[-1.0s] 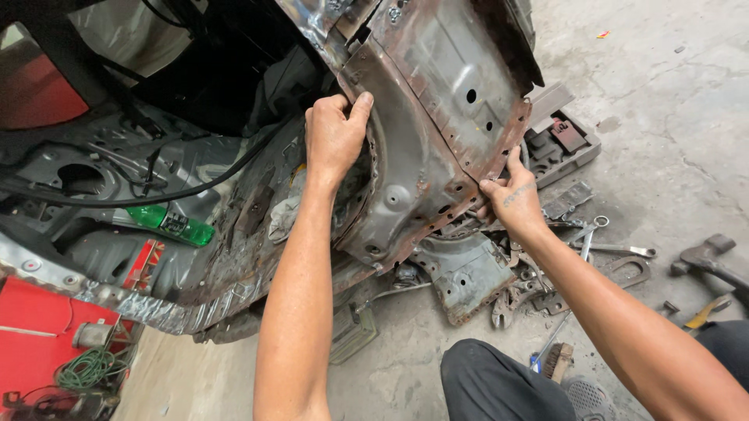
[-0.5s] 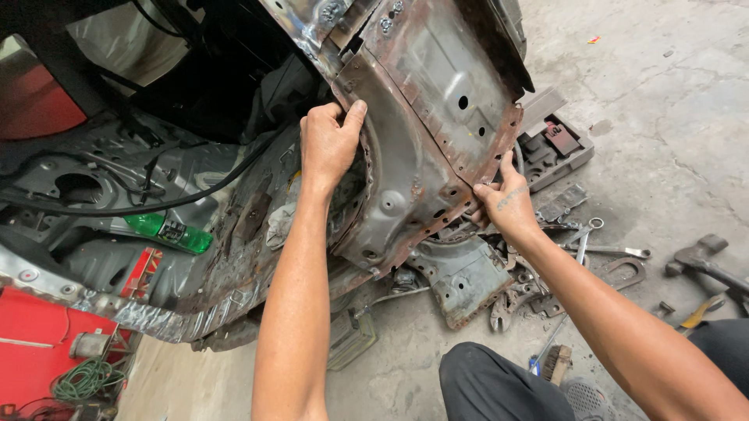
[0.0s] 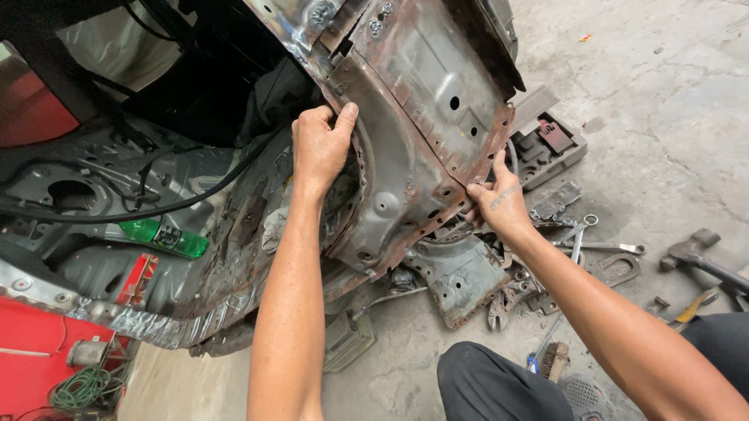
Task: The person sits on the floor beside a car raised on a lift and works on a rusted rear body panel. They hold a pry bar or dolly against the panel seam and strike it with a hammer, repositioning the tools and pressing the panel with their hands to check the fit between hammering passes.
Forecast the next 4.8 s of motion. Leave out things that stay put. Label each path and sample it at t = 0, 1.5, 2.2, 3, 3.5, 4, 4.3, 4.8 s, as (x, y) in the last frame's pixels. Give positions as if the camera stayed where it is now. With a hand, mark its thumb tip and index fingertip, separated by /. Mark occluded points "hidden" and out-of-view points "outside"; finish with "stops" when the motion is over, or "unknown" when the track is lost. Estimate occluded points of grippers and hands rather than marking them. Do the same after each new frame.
curved rusty sheet-metal patch panel: (390, 166) (401, 161) (410, 155) (415, 144) (407, 143) (406, 140) stops
left hand: (353, 104)/(340, 127) (356, 99)/(350, 112) (361, 98)/(353, 110) (368, 96)/(357, 112) (368, 94)/(358, 109) stops
right hand: (472, 188)/(505, 149) (475, 183)/(504, 140) (480, 182)/(511, 140) (483, 181)/(494, 143) (442, 129)/(422, 74) (431, 126)/(396, 61) (430, 132)/(400, 72) (407, 125)/(385, 51)

